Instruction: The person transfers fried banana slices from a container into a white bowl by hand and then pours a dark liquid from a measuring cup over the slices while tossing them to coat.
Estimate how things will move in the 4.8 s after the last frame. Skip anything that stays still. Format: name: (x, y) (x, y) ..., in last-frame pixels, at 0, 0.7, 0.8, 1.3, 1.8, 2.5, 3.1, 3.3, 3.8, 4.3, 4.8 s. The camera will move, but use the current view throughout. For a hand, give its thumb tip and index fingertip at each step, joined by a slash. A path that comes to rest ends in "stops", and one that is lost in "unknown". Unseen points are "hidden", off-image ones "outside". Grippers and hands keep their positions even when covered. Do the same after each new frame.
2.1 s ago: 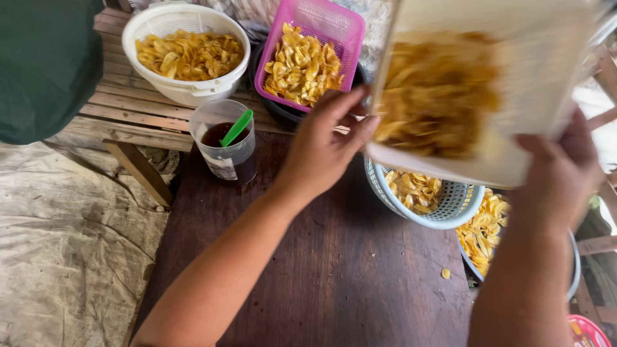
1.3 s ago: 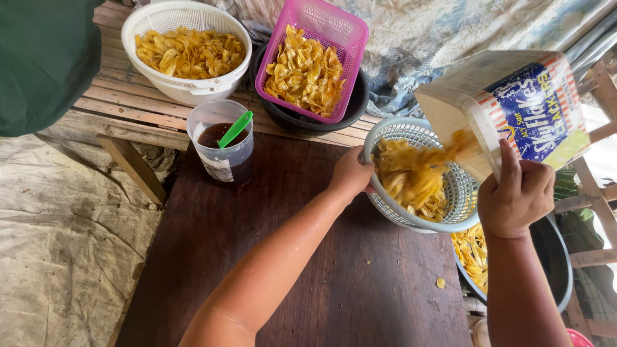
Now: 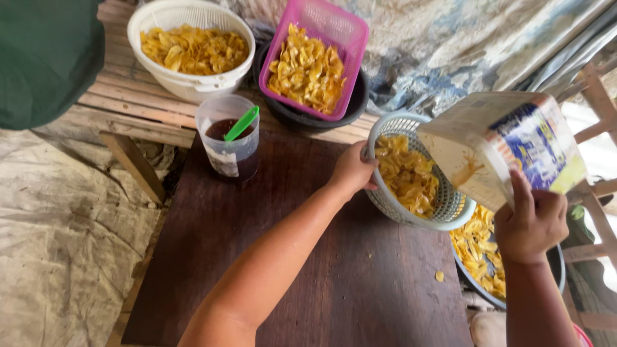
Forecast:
white square plastic tub: (501, 149) (517, 146) (521, 140) (326, 177) (299, 198) (301, 203) (308, 197) (311, 198) (315, 189) (319, 189) (314, 186)
handful of fried banana slices: hidden hidden hidden hidden hidden hidden hidden (458, 241) (514, 223) (376, 156) (297, 199)
left hand: (377, 161)/(374, 143) (374, 159)/(374, 139) (373, 149)/(367, 143) (269, 184)/(262, 155) (258, 205)/(250, 180) (261, 206)/(253, 183) (267, 199)/(258, 176) (268, 199)/(259, 177) (273, 188)/(261, 167) (276, 185)/(265, 164) (270, 185)/(261, 164)
right hand: (527, 201)/(516, 179) (554, 202)/(567, 169) (562, 196)/(597, 163) (401, 190)/(402, 165) (465, 221)/(484, 239) (443, 215)/(446, 208) (432, 234)/(451, 217) (437, 241)/(458, 224) (508, 211)/(516, 205) (368, 164)/(380, 127) (492, 147)/(492, 137)

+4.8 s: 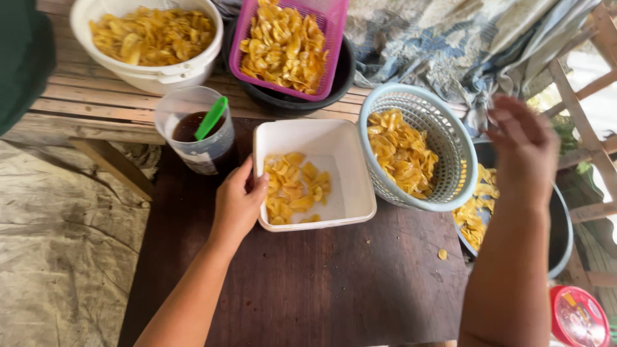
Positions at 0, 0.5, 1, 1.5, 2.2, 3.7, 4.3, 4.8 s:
right hand: (506, 117)/(506, 104) (453, 171)/(468, 168) (442, 217)/(463, 194) (442, 218)/(453, 197) (452, 212)/(462, 198) (419, 147)/(414, 132) (444, 207)/(455, 211) (479, 201)/(489, 199)

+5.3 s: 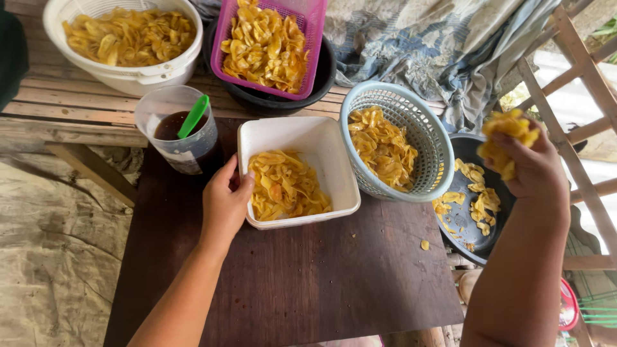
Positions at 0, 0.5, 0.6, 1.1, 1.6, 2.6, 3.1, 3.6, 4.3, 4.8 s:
green measuring scoop: (194, 117) (194, 117) (194, 117) (193, 125) (194, 127) (219, 117) (298, 138) (303, 145) (201, 141) (215, 124)
left hand: (253, 175)/(241, 153) (249, 167)/(233, 151) (242, 166)/(231, 155) (148, 107)/(131, 100) (153, 109)/(154, 109) (155, 135)/(153, 133) stops
right hand: (502, 137)/(514, 115) (300, 171)/(294, 152) (299, 161)/(295, 152) (198, 119)/(200, 102) (204, 110)/(209, 106) (269, 104)/(273, 109) (347, 129)/(343, 136) (341, 152)/(337, 143) (204, 126)/(208, 124) (255, 107)/(255, 112)

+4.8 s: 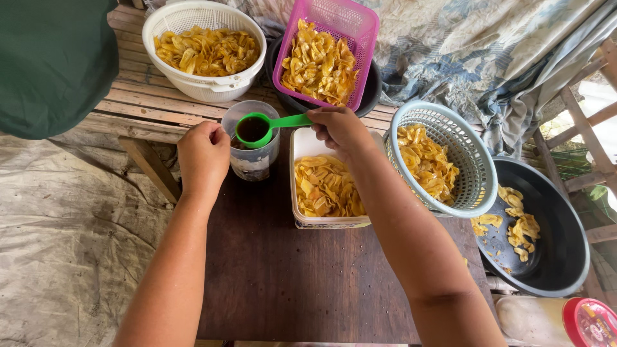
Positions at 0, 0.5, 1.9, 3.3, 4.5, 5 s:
white square plastic tub: (337, 178) (337, 178) (337, 178) (337, 178) (337, 146) (336, 150)
green measuring scoop: (270, 126) (353, 138) (270, 127) (261, 119) stops
left hand: (222, 129)/(223, 130) (220, 129)/(221, 130) (222, 129)/(220, 129) (208, 103)/(206, 101) (287, 169)/(278, 138) (288, 168)/(279, 143)
right hand: (310, 113)/(309, 118) (399, 134)/(391, 136) (311, 113)/(309, 118) (314, 142)/(317, 115) (383, 177)/(392, 139) (383, 183)/(390, 146)

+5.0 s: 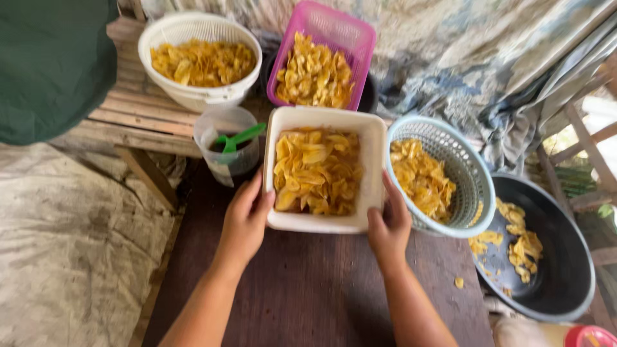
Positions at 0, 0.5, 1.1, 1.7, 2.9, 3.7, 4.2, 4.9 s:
white square plastic tub: (324, 171) (322, 172) (315, 187) (320, 181) (321, 172) (323, 170) (326, 174) (326, 179)
left hand: (274, 190)/(267, 164) (271, 191)/(265, 169) (268, 204)/(267, 186) (269, 206)/(262, 179) (271, 201)/(263, 172) (269, 190)/(263, 167) (272, 192)/(265, 168) (275, 200)/(269, 176)
right hand: (373, 202)/(380, 166) (371, 207)/(376, 171) (367, 222)/(371, 187) (372, 214)/(380, 176) (377, 202)/(386, 167) (371, 205)/(378, 168) (373, 210)/(381, 173) (377, 210)/(387, 176)

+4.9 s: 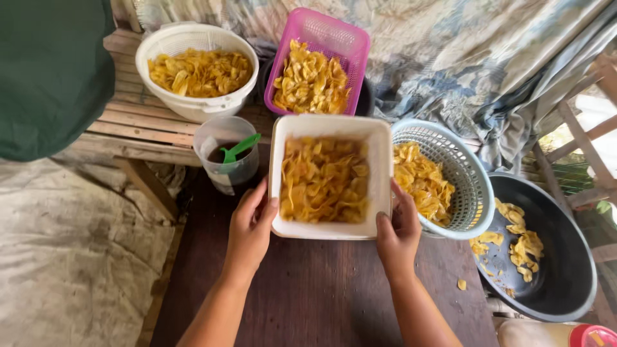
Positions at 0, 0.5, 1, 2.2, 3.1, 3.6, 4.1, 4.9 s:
right hand: (382, 208)/(392, 174) (380, 209)/(390, 178) (380, 209)/(390, 178) (383, 206)/(390, 174) (386, 209)/(391, 178) (382, 214)/(386, 184) (381, 215)/(386, 184) (385, 219)/(391, 189)

